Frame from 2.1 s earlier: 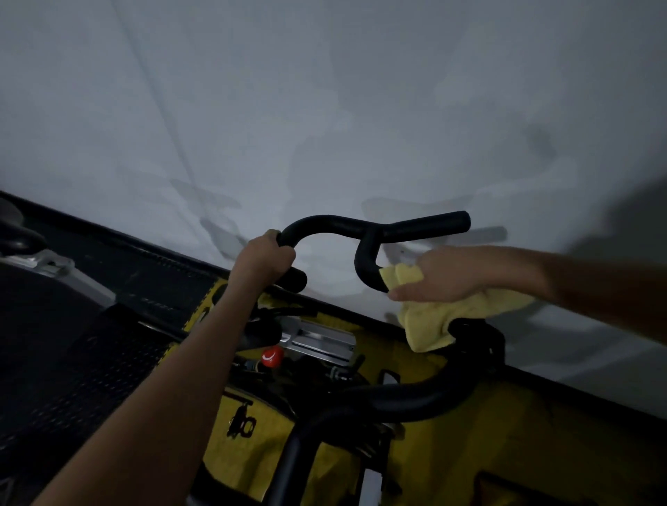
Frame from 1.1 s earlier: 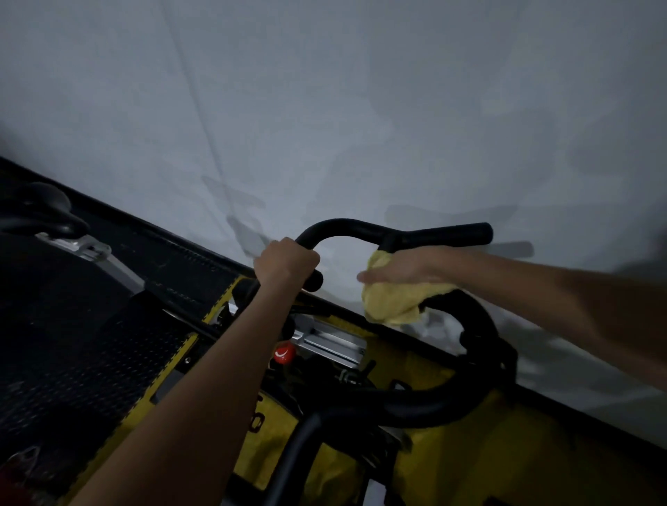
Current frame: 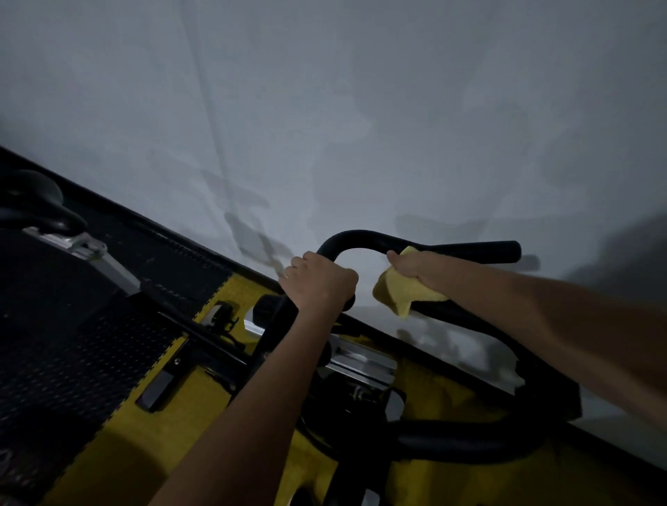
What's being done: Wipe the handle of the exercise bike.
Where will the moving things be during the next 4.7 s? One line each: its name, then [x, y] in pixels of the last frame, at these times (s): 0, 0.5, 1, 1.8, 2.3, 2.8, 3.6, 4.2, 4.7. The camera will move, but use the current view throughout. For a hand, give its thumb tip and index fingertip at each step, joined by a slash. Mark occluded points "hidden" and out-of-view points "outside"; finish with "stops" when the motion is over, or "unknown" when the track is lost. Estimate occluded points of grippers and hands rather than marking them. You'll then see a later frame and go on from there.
yellow cleaning cloth: [403, 285] [464, 339] [464, 338] [449, 328] [476, 240] [484, 230] [470, 242] [453, 270] [445, 268]
left hand: [336, 277]/[310, 265] [334, 277]/[318, 276] [334, 277]/[320, 276] [333, 274]/[318, 273] [332, 274]/[318, 273] [331, 270]/[316, 269] stops
right hand: [387, 251]/[414, 264] [415, 324]/[435, 298] [420, 321]/[441, 293] [408, 307]/[422, 287] [444, 227]/[447, 209] [459, 219]/[450, 217] [489, 238]/[484, 240] [433, 246]/[451, 245] [425, 250]/[444, 257]

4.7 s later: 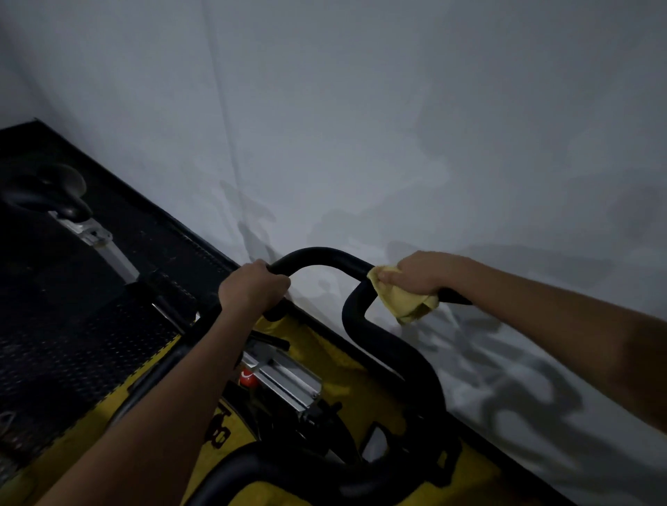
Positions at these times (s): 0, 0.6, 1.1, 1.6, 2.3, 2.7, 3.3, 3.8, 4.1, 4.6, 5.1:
yellow cleaning cloth: [401, 294] [397, 291] [424, 298] [408, 293] [420, 299] [389, 287] [370, 279] [384, 285] [343, 268] [377, 284] [457, 304]
right hand: [379, 272]/[406, 284] [373, 257]/[393, 273] [399, 279]/[420, 280] [378, 260]/[400, 279] [396, 277]/[418, 283] [360, 249]/[378, 279] [348, 266]/[369, 285] [354, 250]/[370, 282] [329, 233]/[333, 252] [356, 256]/[379, 286] [422, 276]/[447, 289]

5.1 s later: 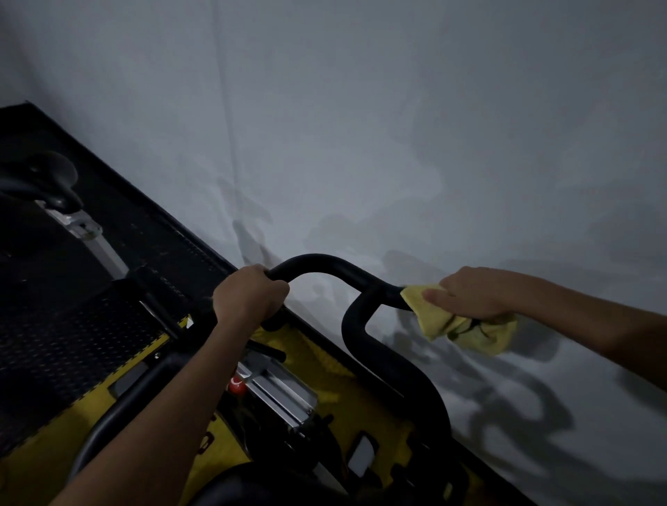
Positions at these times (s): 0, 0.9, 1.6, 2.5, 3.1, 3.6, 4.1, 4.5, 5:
yellow cleaning cloth: [459, 321] [334, 277] [316, 245] [260, 215] [284, 193] [281, 214] [269, 223] [279, 247] [301, 281]
left hand: [275, 286]/[272, 283] [277, 284]/[269, 279] [278, 251]/[278, 234] [265, 147]/[261, 161] [269, 154]/[299, 130] [266, 168]/[276, 165] [301, 183]/[301, 173] [315, 219]/[313, 216] [329, 260]/[324, 264]
right hand: [425, 291]/[449, 305] [320, 241]/[331, 256] [324, 202]/[321, 210] [345, 133]/[321, 180] [295, 187]/[328, 168] [299, 193]/[308, 200] [286, 219]/[298, 222] [292, 243]/[300, 252] [303, 264]/[321, 269]

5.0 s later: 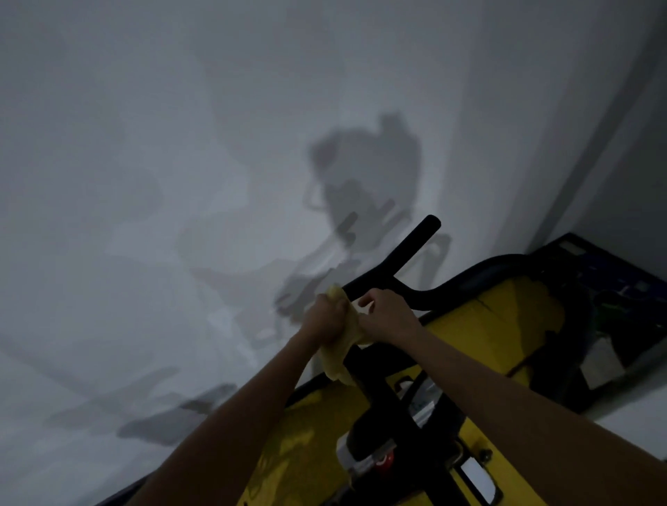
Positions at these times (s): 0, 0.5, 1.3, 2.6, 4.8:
yellow cleaning cloth: [341, 336] [348, 360] [346, 348] [347, 342] [371, 366]
left hand: [342, 298]/[333, 308] [339, 321]/[341, 342] [341, 312]/[333, 322] [341, 311]/[336, 320] [359, 335]/[359, 338]
right hand: [356, 313]/[360, 303] [358, 317]/[352, 312] [399, 324]/[392, 317] [431, 384]/[433, 393] [445, 379]/[438, 390]

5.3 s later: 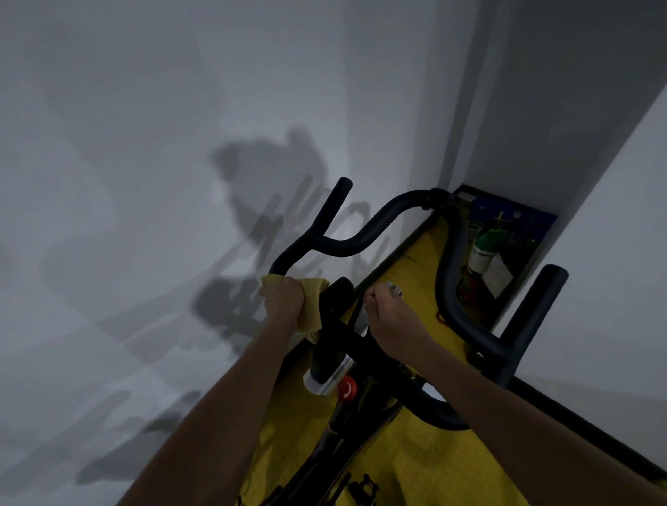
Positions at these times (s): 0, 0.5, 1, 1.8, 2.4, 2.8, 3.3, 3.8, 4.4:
yellow cleaning cloth: [303, 303] [324, 314] [335, 316] [319, 325] [336, 294] [340, 278] [400, 294] [346, 324] [386, 371]
left hand: [283, 280]/[274, 290] [297, 296]/[278, 305] [323, 278]/[308, 280] [334, 294]/[330, 284] [327, 248]/[314, 255] [358, 229]/[357, 230] [349, 227]/[353, 238] [351, 265]/[350, 295] [335, 284]/[312, 314]
right hand: [369, 296]/[368, 306] [369, 293]/[367, 303] [371, 288]/[368, 300] [346, 294]/[356, 304] [366, 236]/[370, 242] [390, 250]/[378, 272] [432, 277]/[396, 267] [317, 325]/[344, 314] [377, 386]/[405, 356]

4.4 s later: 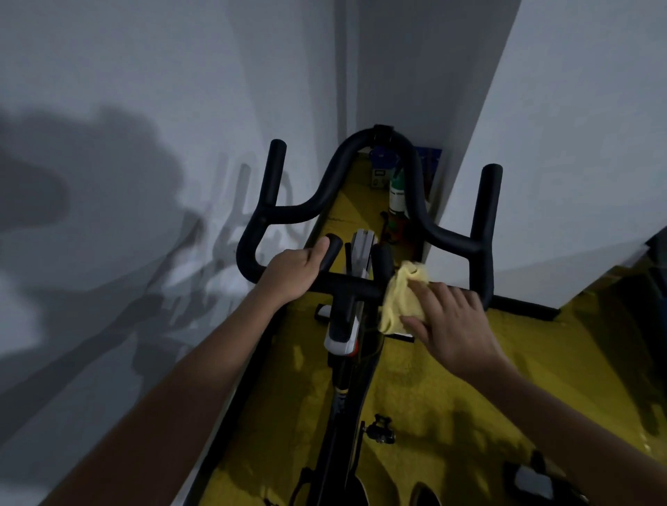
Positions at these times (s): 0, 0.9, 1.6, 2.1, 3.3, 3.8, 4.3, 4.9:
yellow cleaning cloth: [404, 300] [426, 311] [387, 288] [399, 308] [369, 268] [361, 297] [362, 278] [363, 288]
left hand: [329, 240]/[312, 279] [344, 257]/[309, 285] [345, 253]/[310, 282] [342, 252]/[307, 278] [302, 261]/[297, 268] [299, 268]/[295, 275] [303, 255]/[297, 263] [301, 253]/[298, 272]
right hand: [405, 315]/[414, 281] [418, 316]/[435, 298] [377, 284]/[402, 295] [389, 268]/[409, 307] [331, 294]/[333, 264] [358, 346]/[326, 327] [331, 298]/[325, 269] [336, 332]/[329, 286]

